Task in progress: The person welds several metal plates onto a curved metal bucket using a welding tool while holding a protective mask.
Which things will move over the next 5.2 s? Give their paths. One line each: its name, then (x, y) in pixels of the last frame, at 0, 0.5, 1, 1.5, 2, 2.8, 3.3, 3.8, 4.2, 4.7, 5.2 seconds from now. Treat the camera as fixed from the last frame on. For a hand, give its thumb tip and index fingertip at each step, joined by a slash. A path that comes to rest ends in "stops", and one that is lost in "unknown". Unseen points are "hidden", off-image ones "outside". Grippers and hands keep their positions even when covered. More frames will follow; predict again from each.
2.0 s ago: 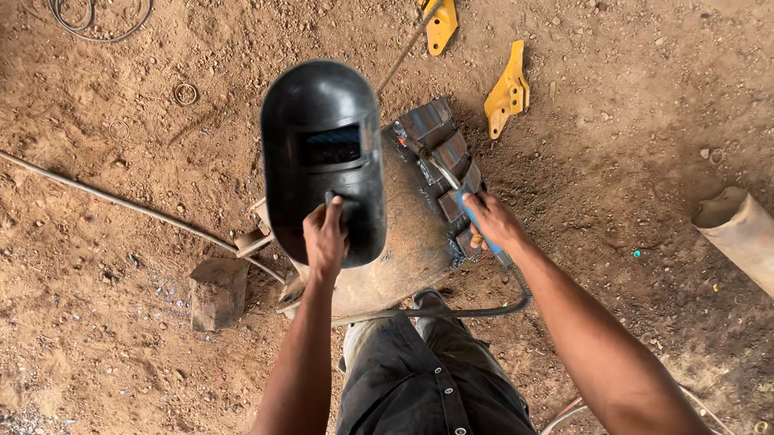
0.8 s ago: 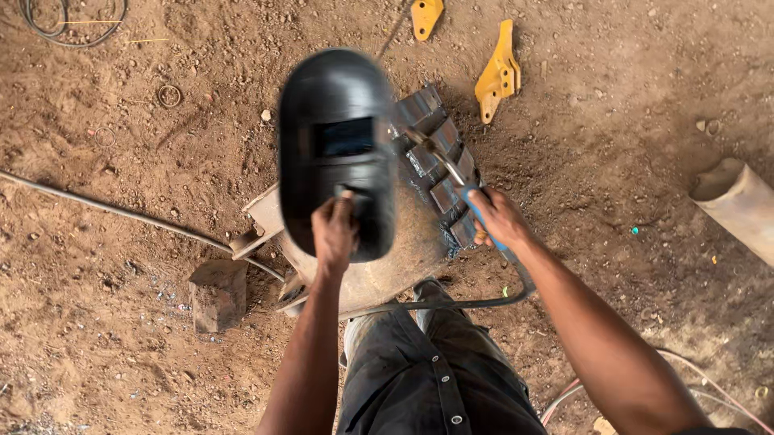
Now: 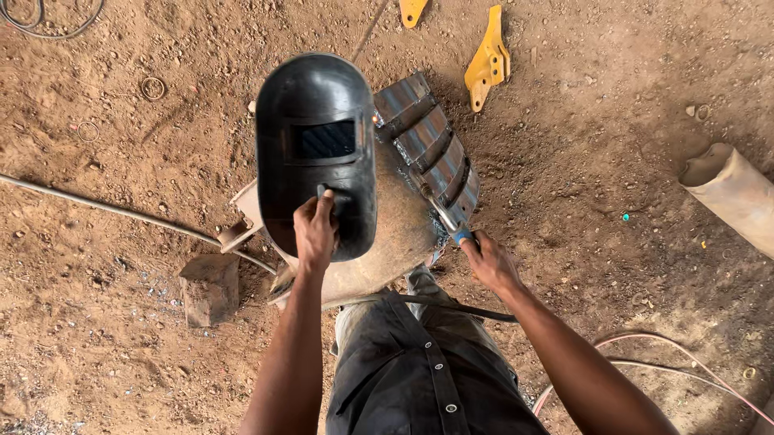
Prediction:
black handheld welding mask: (316, 157) (304, 144) (324, 149) (406, 181) (410, 188) stops
left hand: (327, 191)/(337, 209) (321, 180)/(328, 203) (336, 185)/(341, 208) (390, 215)/(378, 225) (394, 221)/(381, 231) stops

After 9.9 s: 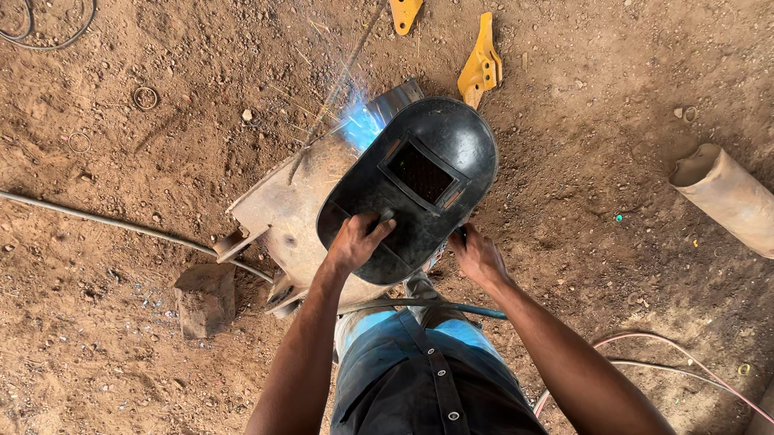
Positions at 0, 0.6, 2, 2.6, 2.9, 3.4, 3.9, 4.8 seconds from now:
black handheld welding mask: (408, 190) (406, 188) (301, 153) (328, 153) (387, 178) (403, 189) stops
blue-handled welding electrode holder with cable: (461, 232) (461, 230) (449, 223) (444, 224) (448, 222) (459, 230) stops
left hand: (394, 221)/(383, 227) (391, 221)/(380, 227) (320, 188)/(325, 211) (336, 194)/(338, 216) (372, 213)/(367, 227) (386, 225)/(373, 234) stops

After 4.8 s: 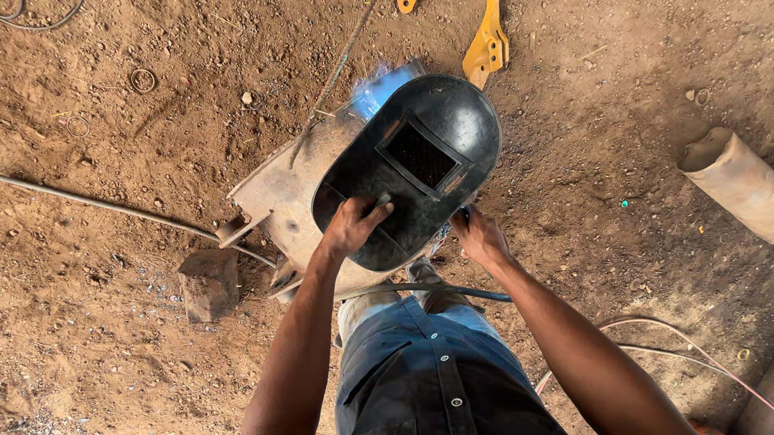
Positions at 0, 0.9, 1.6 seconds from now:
black handheld welding mask: (406, 172) (409, 175) (413, 152)
blue-handled welding electrode holder with cable: (463, 213) (465, 214) (472, 194)
left hand: (390, 206)/(379, 211) (391, 208)/(380, 215) (396, 197)/(392, 197)
right hand: (462, 223)/(462, 217) (457, 218)/(463, 215) (469, 207)/(457, 188)

